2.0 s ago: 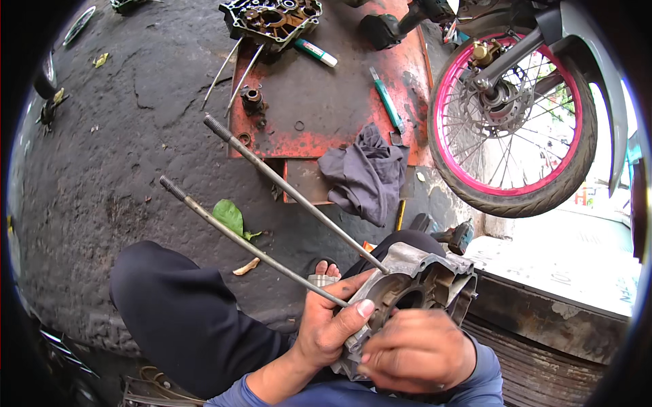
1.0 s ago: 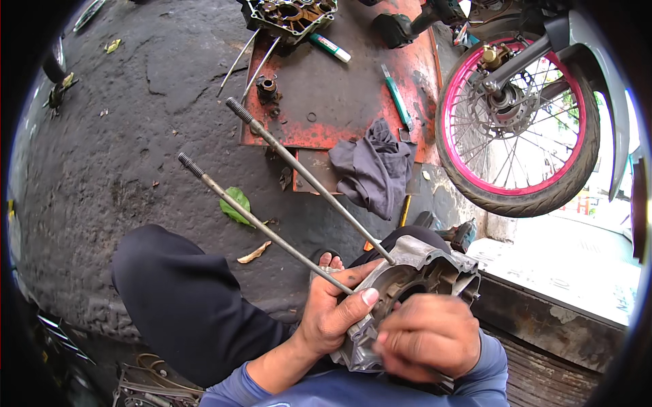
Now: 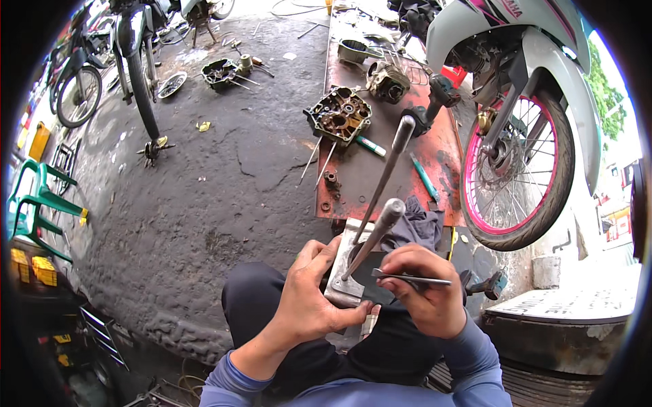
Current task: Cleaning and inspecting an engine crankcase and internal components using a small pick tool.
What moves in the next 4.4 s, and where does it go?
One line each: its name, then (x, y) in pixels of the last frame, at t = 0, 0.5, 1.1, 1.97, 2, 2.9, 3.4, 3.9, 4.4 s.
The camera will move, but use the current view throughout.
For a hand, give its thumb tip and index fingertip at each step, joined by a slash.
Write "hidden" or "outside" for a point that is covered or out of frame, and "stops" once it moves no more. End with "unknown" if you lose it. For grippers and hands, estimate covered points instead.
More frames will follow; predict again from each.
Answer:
silver crankcase half with two long studs: (351, 267) (366, 267) (377, 272) (388, 266) (389, 266) (397, 272) stops
thin metal pick tool: (412, 278) (408, 309) (417, 315) (411, 306) (411, 306) (418, 314) (416, 313) hidden hidden
left hand: (374, 310)/(350, 239) (382, 311)/(362, 250) (386, 316)/(377, 259) (400, 317)/(388, 254) (402, 317)/(389, 255) (411, 326)/(404, 265) (397, 327)/(401, 264) stops
right hand: (386, 284)/(390, 270) (384, 307)/(391, 298) (393, 308)/(400, 298) (407, 312)/(413, 301) (408, 314)/(415, 302) (419, 322)/(427, 313) (416, 321)/(424, 314) stops

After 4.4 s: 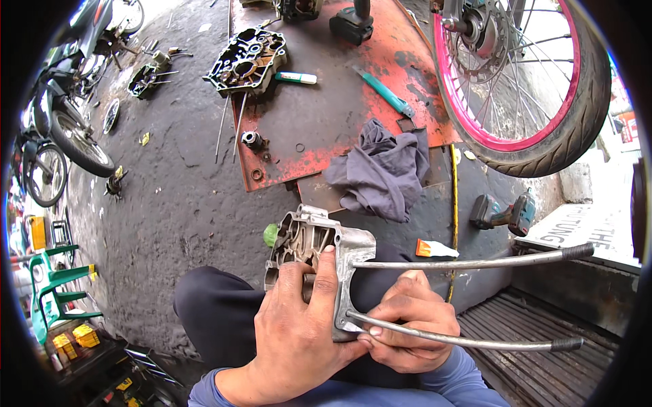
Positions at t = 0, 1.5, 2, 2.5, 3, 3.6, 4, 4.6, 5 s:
silver crankcase half with two long studs: (326, 261) (284, 144) (248, 162) (367, 136) (380, 149) (383, 149) (381, 148) (377, 150) (374, 149)
thin metal pick tool: hidden hidden (405, 150) (459, 167) (436, 204) (438, 205) (438, 197) stops
gray-purple rag: (379, 170) (377, 172) (357, 172) (343, 136) stops
left hand: (356, 332)/(329, 250) (270, 197)/(218, 99) (207, 229)/(135, 163) (359, 181)/(359, 106) (388, 195)/(385, 119) (404, 192)/(389, 118) (404, 188)/(387, 116) (400, 185)/(387, 113) (399, 185)/(383, 112)
right hand: (363, 339)/(375, 335) (357, 230)/(346, 222) (398, 176)/(400, 163) (485, 187)/(447, 156) (413, 212)/(411, 185) (422, 199)/(416, 181) (417, 191)/(412, 174) (411, 190)/(406, 178) (415, 187)/(408, 173)

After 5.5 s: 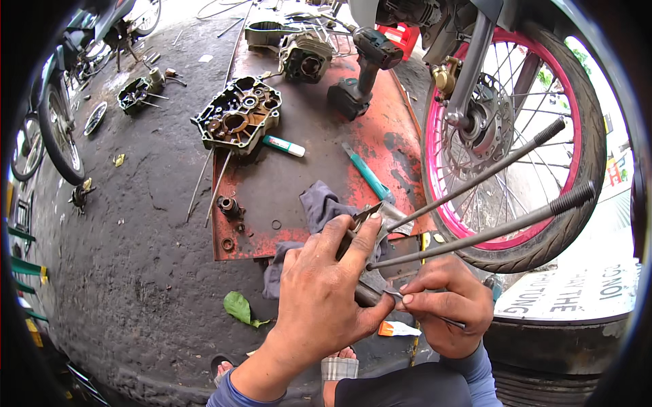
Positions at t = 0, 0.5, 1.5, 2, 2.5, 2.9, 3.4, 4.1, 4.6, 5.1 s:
silver crankcase half with two long studs: (371, 254) (371, 255) (360, 242) (332, 242) (357, 252) (366, 249) (370, 247) (374, 243) (377, 239) (372, 237)
thin metal pick tool: (428, 310) (422, 308) (437, 226) (422, 256) (436, 291) (443, 285) (448, 278) (450, 274) (451, 267) (452, 256)
left hand: (380, 289)/(373, 217) (380, 291)/(372, 218) (361, 277)/(348, 206) (338, 270)/(307, 228) (382, 286)/(340, 225) (384, 265)/(353, 226) (394, 262)/(358, 222) (395, 258)/(362, 215) (399, 257)/(364, 213) (396, 256)/(358, 207)
right hand: (409, 306)/(407, 293) (400, 293)/(399, 284) (406, 230)/(411, 221) (396, 262)/(402, 248) (404, 286)/(410, 277) (412, 277)/(419, 268) (421, 268)/(419, 258) (424, 269)/(426, 259) (419, 260)/(424, 250) (425, 259)/(429, 253)

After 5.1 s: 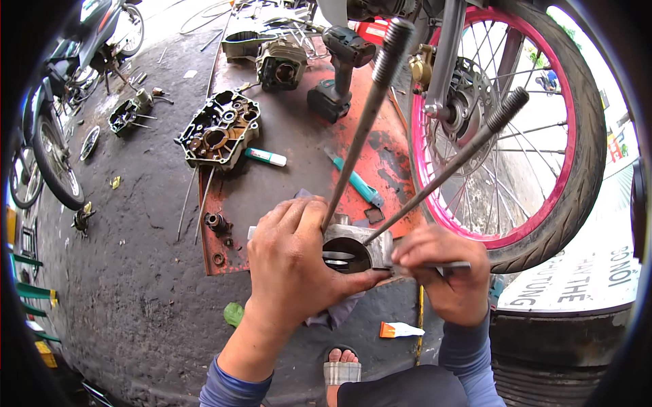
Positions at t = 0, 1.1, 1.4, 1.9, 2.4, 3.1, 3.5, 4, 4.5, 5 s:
silver crankcase half with two long studs: (344, 249) (349, 237) (351, 238) (355, 241) (357, 241) (367, 243) (336, 246) (327, 239) (328, 243) (328, 244)
thin metal pick tool: (430, 266) (417, 221) (418, 225) (423, 230) (426, 239) (435, 245) (425, 257) (385, 235) (409, 262) (385, 262)
left hand: (373, 266)/(324, 221) (382, 253)/(333, 209) (383, 256)/(337, 212) (387, 259)/(342, 215) (390, 261)/(343, 220) (390, 259)/(355, 222) (335, 280)/(333, 195) (338, 274)/(313, 152) (348, 280)/(328, 215) (353, 295)/(351, 227)
right hand: (401, 269)/(402, 264) (394, 230)/(398, 222) (394, 233)/(399, 223) (396, 243)/(403, 231) (401, 252)/(409, 245) (411, 251)/(417, 245) (408, 256)/(408, 246) (385, 231)/(368, 240) (379, 279)/(376, 268) (363, 262)/(362, 243)

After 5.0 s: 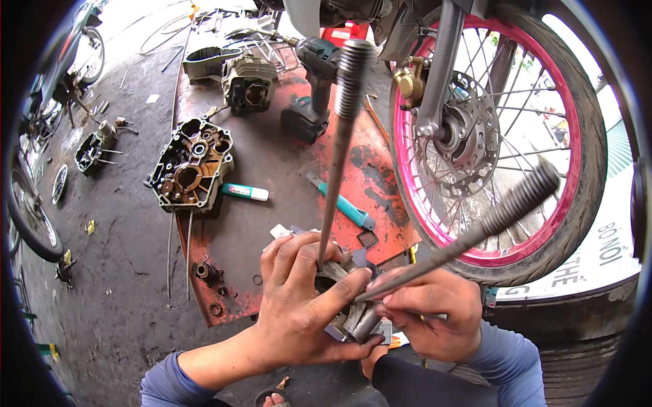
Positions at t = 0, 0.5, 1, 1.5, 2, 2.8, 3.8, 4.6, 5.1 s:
silver crankcase half with two long studs: (341, 295) (338, 296) (342, 296) (346, 298) (350, 293) (352, 301) (351, 292) (353, 302) (346, 298)
thin metal pick tool: (407, 311) (397, 276) (391, 296) (400, 266) (408, 277) (412, 289) (399, 248) (407, 270) (411, 239)
left hand: (373, 338)/(364, 276) (342, 335)/(362, 231) (348, 340)/(337, 209) (369, 345)/(353, 222) (370, 343)/(350, 239) (373, 350)/(357, 240) (373, 345)/(346, 226) (373, 350)/(356, 237) (366, 339)/(368, 261)
right hand: (383, 311)/(384, 300) (371, 286)/(378, 275) (366, 298)/(371, 285) (383, 270)/(384, 264) (380, 272)/(380, 269) (379, 291)/(383, 284) (380, 263)/(382, 252) (385, 286)/(391, 279) (398, 243)/(401, 240)

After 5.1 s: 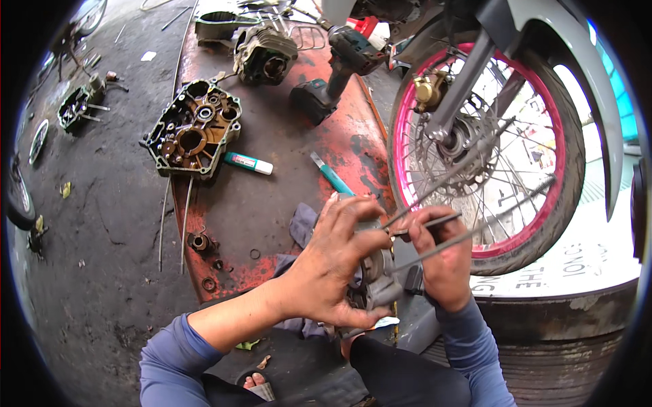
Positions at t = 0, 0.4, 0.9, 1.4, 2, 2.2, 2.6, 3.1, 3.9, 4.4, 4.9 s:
thin metal pick tool: (426, 225) (447, 236) (403, 215) (448, 256) (417, 297) (411, 275) (403, 262) (406, 284) (409, 261) (405, 253) (422, 240)
left hand: (383, 311)/(394, 240) (376, 299)/(386, 254) (363, 308)/(361, 255) (364, 296)/(356, 275) (355, 309)/(345, 293) (362, 303)/(354, 286) (364, 297)/(355, 279) (364, 292)/(361, 261) (367, 290)/(363, 268) (371, 285)/(365, 268) (378, 284)/(371, 265)
right hand: (415, 226)/(416, 225) (451, 232)/(436, 231) (402, 219)/(388, 214) (447, 274)/(433, 278) (401, 313)/(404, 304) (394, 291)/(401, 279) (384, 281)/(390, 264) (376, 292)/(391, 278) (384, 261)/(396, 249) (378, 253)/(388, 240) (389, 246)/(396, 234)

